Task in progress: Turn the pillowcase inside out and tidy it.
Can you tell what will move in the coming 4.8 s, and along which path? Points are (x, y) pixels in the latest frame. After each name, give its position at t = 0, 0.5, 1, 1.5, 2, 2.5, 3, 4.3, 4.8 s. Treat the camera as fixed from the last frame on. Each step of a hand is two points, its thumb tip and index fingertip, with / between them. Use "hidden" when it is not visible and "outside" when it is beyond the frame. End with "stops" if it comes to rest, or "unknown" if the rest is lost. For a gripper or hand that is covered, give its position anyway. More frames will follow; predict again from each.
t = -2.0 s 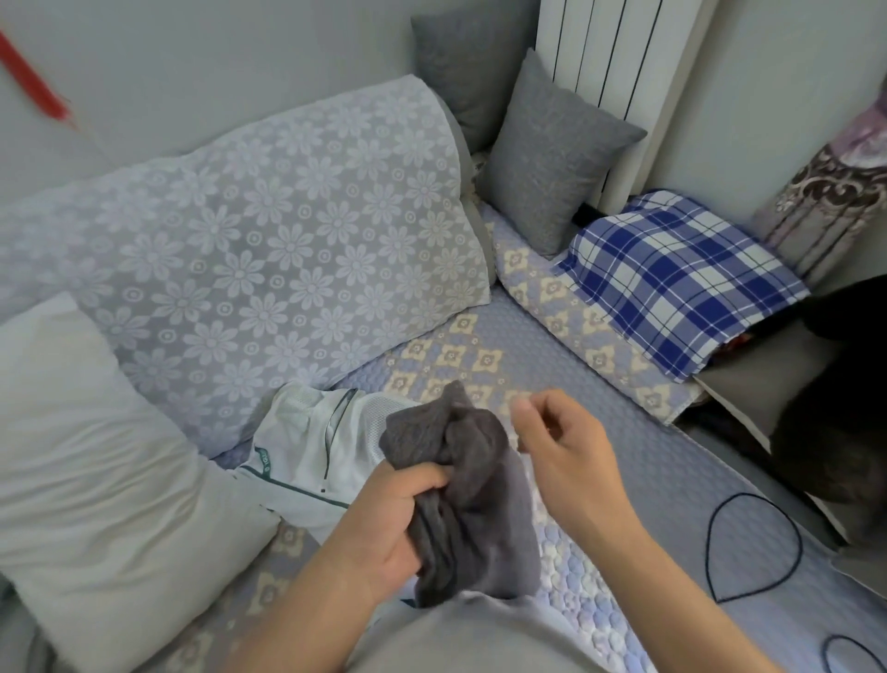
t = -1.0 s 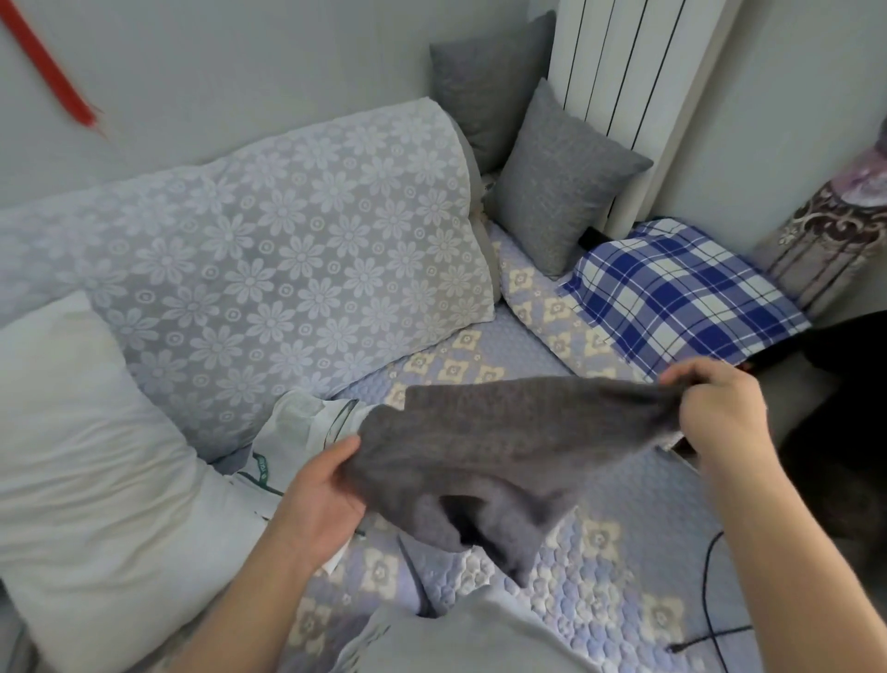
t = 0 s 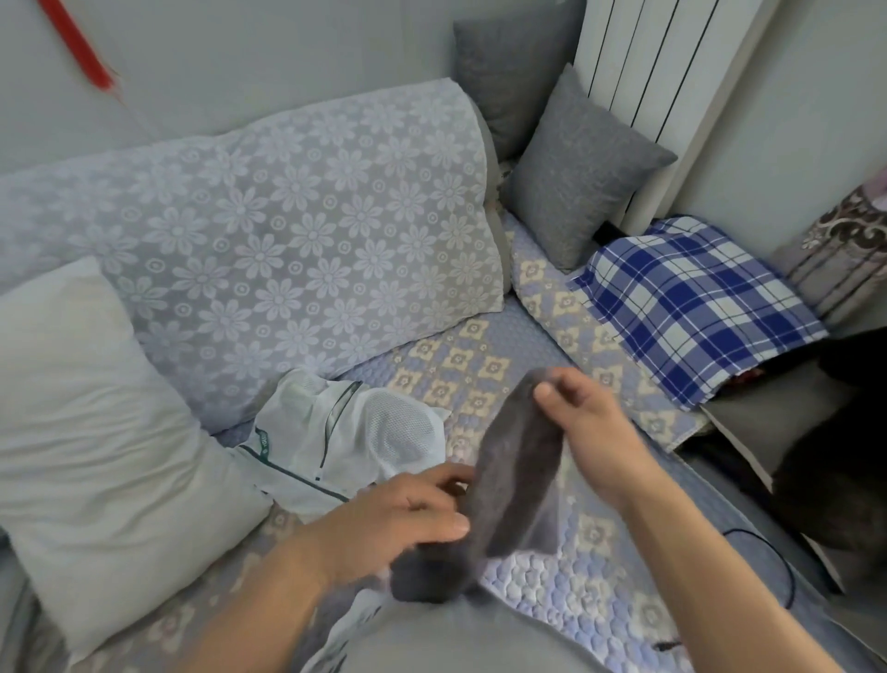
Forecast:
dark gray pillowcase: (506, 493) (598, 378) (549, 468) (540, 448) (568, 437) (502, 458) (487, 486) (444, 480) (458, 435)
left hand: (471, 528)/(442, 558) (524, 374)/(522, 367) (568, 355)/(556, 358) (525, 357)/(536, 369) (472, 389)/(469, 398) (442, 413)/(440, 431) (394, 452)/(392, 457) (339, 427)/(344, 454) (455, 427)/(457, 459)
right hand: (536, 387)/(522, 394) (606, 269)/(591, 277) (579, 292)/(572, 305) (540, 330)/(555, 339) (593, 310)/(583, 316) (504, 368)/(497, 354) (499, 412)/(496, 417) (599, 391)/(592, 421) (427, 509)/(392, 472)

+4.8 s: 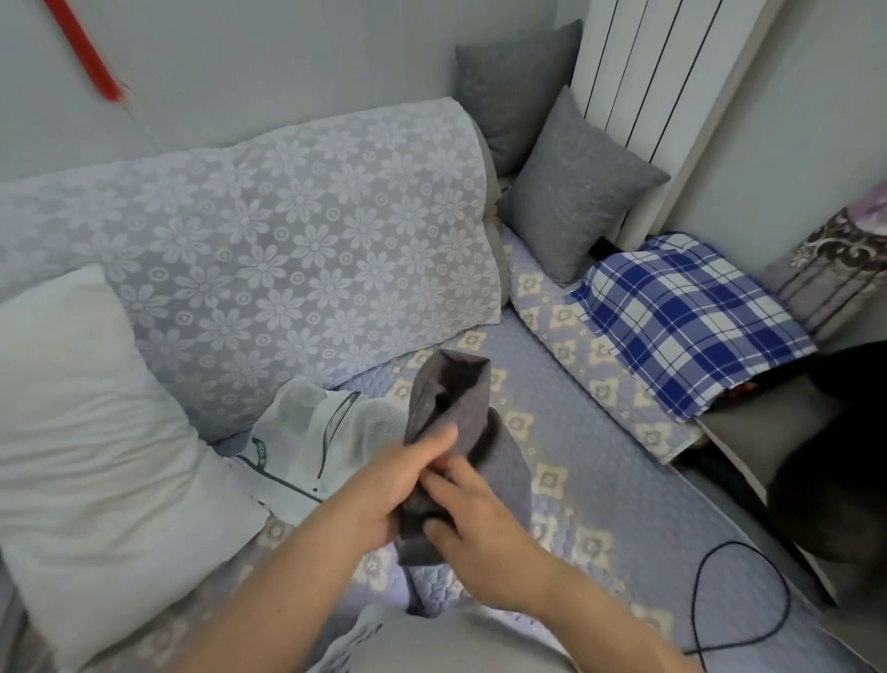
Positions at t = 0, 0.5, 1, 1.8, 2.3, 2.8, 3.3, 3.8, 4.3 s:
dark gray pillowcase: (464, 444) (419, 511) (413, 542) (390, 546) (484, 591) (519, 559) (538, 509) (368, 539) (434, 462)
white coarse-mesh laundry bag with green zipper: (360, 430) (360, 430) (360, 430) (360, 430) (360, 430) (405, 406) (377, 438) (434, 389) (471, 354)
left hand: (461, 436)/(463, 468) (415, 462)/(443, 467) (360, 579)/(359, 460) (391, 530)/(405, 539) (405, 480)/(408, 485) (381, 359)/(400, 356) (405, 333)/(407, 344) (424, 259)/(436, 260) (467, 249)/(484, 246)
right hand: (433, 517)/(399, 481) (400, 599)/(395, 546) (408, 505)/(397, 520) (368, 546)/(392, 520) (481, 592)/(493, 568) (512, 563)/(521, 538) (541, 527)/(534, 439) (417, 557)/(384, 485) (435, 469)/(431, 441)

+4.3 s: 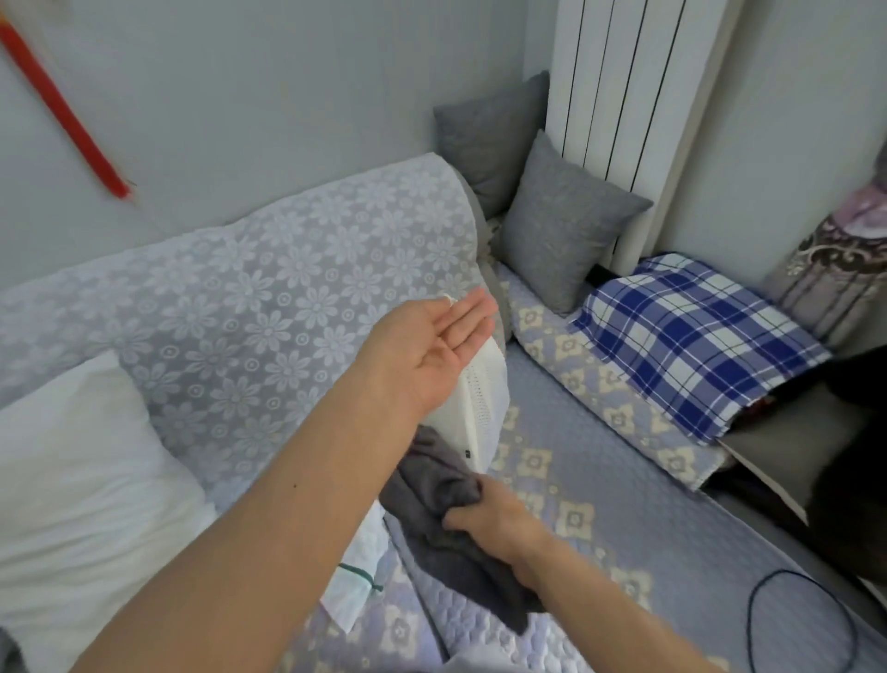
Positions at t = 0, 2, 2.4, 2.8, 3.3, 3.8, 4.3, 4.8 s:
dark gray pillowcase: (446, 525) hidden (645, 589) (590, 569) (580, 561) (582, 509) (545, 528) hidden
white coarse-mesh laundry bag with green zipper: (471, 409) (517, 483) (482, 483) (494, 477) (535, 502) (533, 520) (514, 541) (510, 505)
left hand: (453, 312)/(470, 306) (496, 389)/(523, 393) (503, 383)/(531, 377) (494, 387)/(518, 380) (540, 395)/(574, 389) (493, 416)/(528, 416) (406, 416)/(434, 404) (392, 402)/(412, 392)

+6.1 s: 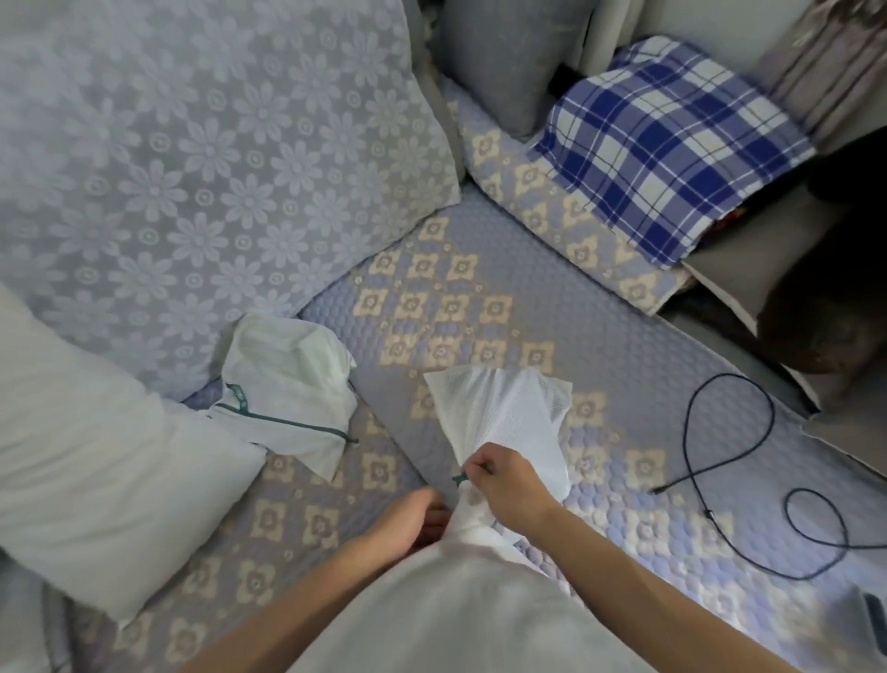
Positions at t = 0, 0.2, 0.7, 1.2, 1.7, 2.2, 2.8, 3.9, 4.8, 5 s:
white coarse-mesh laundry bag with green zipper: (502, 430) (503, 426) (499, 422) (499, 427) (484, 449) (466, 445) (253, 544) (140, 536) outside outside
white mesh laundry bag with pale green contents: (287, 391) (287, 391) (287, 391) (287, 391) (287, 391) (287, 391) (287, 391) (279, 376) outside outside
left hand: (446, 506)/(449, 523) (451, 451)/(474, 482) (470, 458)/(488, 468) (458, 431)/(465, 457) (399, 417)/(410, 430) (404, 397)/(393, 431) (156, 629)/(150, 641) (91, 581)/(95, 581) outside outside
right hand: (475, 470)/(469, 479) (472, 460)/(464, 463) (479, 453)/(481, 455) (478, 449)/(476, 454) (625, 483)/(626, 492) (566, 440)/(554, 443) (361, 395)/(351, 391) (299, 434)/(318, 435) outside outside

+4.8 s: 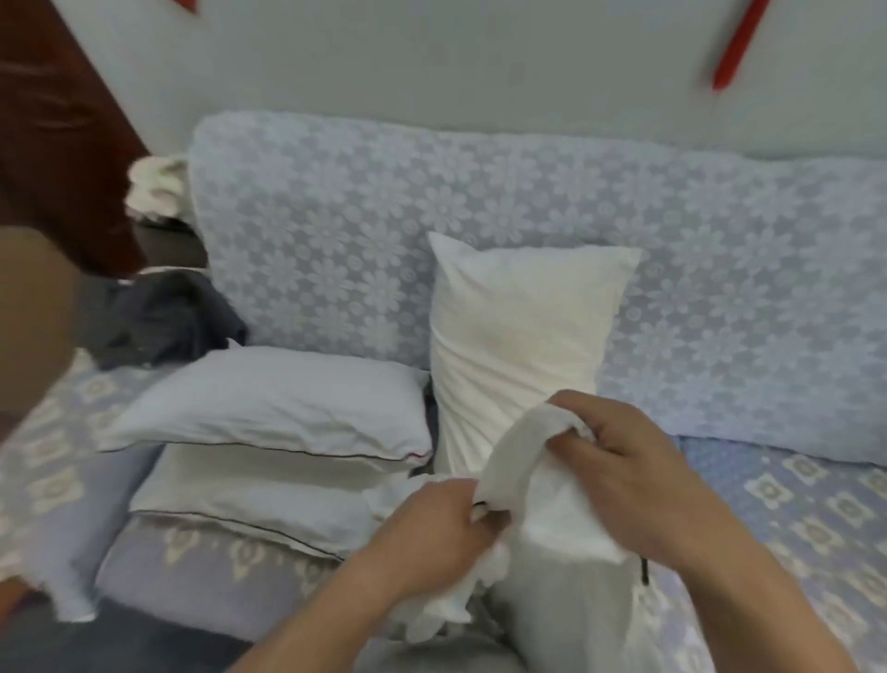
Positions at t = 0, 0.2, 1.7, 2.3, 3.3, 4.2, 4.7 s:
white coarse-mesh laundry bag with green zipper: (437, 590) (310, 594) outside outside outside outside hidden
white mesh laundry bag with pale green contents: (568, 555) (473, 518) outside outside outside outside hidden
left hand: (504, 509)/(499, 534) (336, 454)/(342, 455) outside outside outside outside outside
right hand: (543, 426)/(549, 455) (492, 400)/(497, 427) outside outside outside outside outside

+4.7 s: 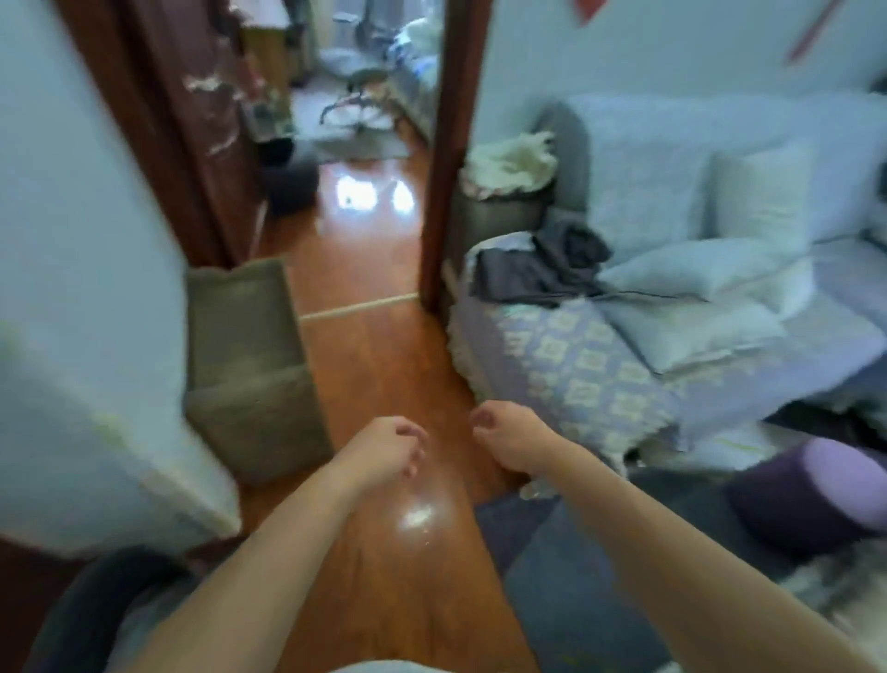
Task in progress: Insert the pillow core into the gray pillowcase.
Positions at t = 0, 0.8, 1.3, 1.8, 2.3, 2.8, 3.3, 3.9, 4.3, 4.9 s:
dark gray pillowcase: (568, 253) (568, 253) (568, 253) (568, 253) (568, 253) (660, 220) (783, 188) (795, 97) (773, 228) (777, 239)
left hand: (405, 444)/(425, 445) (688, 327)/(689, 332) (751, 297)/(752, 301) (708, 282)/(698, 284) (623, 258)/(607, 263) (715, 189)/(718, 182) outside outside (877, 203)/(883, 206) (868, 224)/(878, 220)
right hand: (474, 427)/(470, 428) (802, 339)/(790, 340) (809, 301)/(797, 302) (746, 270)/(728, 263) (726, 270)/(711, 266) (760, 258)/(738, 255) (838, 168)/(844, 162) outside (853, 196)/(848, 192) (868, 234)/(851, 223)

